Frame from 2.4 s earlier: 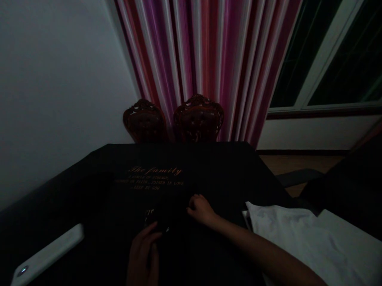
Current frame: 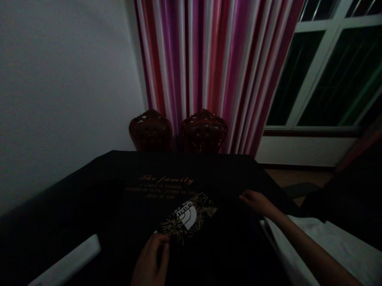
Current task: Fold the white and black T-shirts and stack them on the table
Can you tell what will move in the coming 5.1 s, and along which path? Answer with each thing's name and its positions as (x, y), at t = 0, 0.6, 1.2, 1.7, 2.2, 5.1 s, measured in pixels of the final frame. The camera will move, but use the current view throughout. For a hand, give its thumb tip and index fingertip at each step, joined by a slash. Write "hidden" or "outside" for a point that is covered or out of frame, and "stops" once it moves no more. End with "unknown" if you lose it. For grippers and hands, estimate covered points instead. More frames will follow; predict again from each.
black T-shirt with fireworks print: (200, 222) (202, 230) (218, 235) (231, 194) (237, 199) (196, 221)
left hand: (168, 245)/(170, 243) (214, 211)/(210, 212) (196, 201)/(193, 203) (35, 154)/(27, 136) (121, 124)/(113, 114) (175, 279)/(177, 263)
right hand: (241, 197)/(242, 200) (218, 220)/(213, 221) (234, 198)/(234, 200) unknown

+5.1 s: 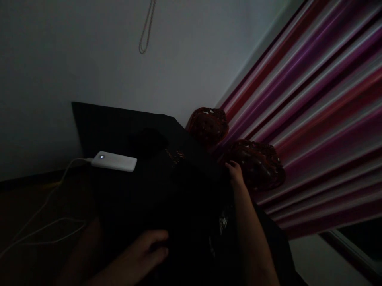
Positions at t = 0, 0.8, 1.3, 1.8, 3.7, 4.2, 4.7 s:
black T-shirt with fireworks print: (200, 226) (184, 217) (183, 223) (194, 210) hidden (197, 254) (207, 250)
left hand: (163, 247)/(168, 237) (139, 230)/(139, 220) (173, 178)/(163, 182) (192, 173)/(192, 170) unknown
right hand: (225, 163)/(228, 162) (191, 176)/(193, 171) (180, 198)/(180, 185) (239, 196)/(233, 191) unknown

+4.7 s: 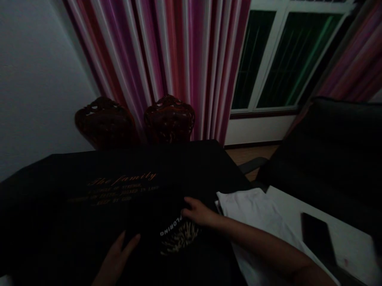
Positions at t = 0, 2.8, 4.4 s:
black T-shirt with fireworks print: (162, 226) (247, 202) hidden
black WE11DONE T-shirt: (30, 211) (175, 235) (167, 211)
left hand: (136, 231)/(135, 227) (134, 263)/(145, 239) outside

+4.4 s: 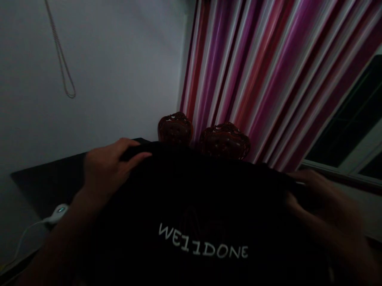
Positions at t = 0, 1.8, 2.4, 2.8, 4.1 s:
black WE11DONE T-shirt: (203, 222) (194, 222) (164, 230) (164, 228) (188, 221)
left hand: (146, 156)/(136, 147) (202, 277)/(200, 273) (138, 256)/(135, 264) (153, 196)/(146, 202) (169, 210)/(179, 201)

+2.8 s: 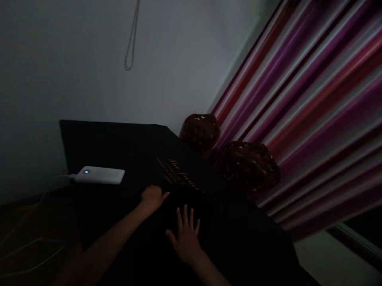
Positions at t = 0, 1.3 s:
black WE11DONE T-shirt: (170, 234) (199, 242)
left hand: (168, 194)/(159, 196) (182, 218)/(194, 213)
right hand: (167, 231)/(178, 210) (214, 209)/(219, 198)

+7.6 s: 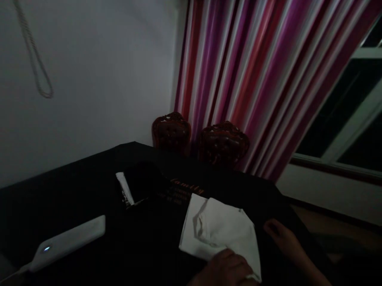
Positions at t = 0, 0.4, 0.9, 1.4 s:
white T-shirt: (221, 234) (233, 239) (250, 263) (271, 280)
left hand: outside (210, 242)/(218, 230) (240, 266)/(242, 263) (273, 275)/(264, 282)
right hand: (264, 228)/(264, 230) (259, 278)/(247, 259) (283, 269)/(279, 273) (267, 270)/(262, 276)

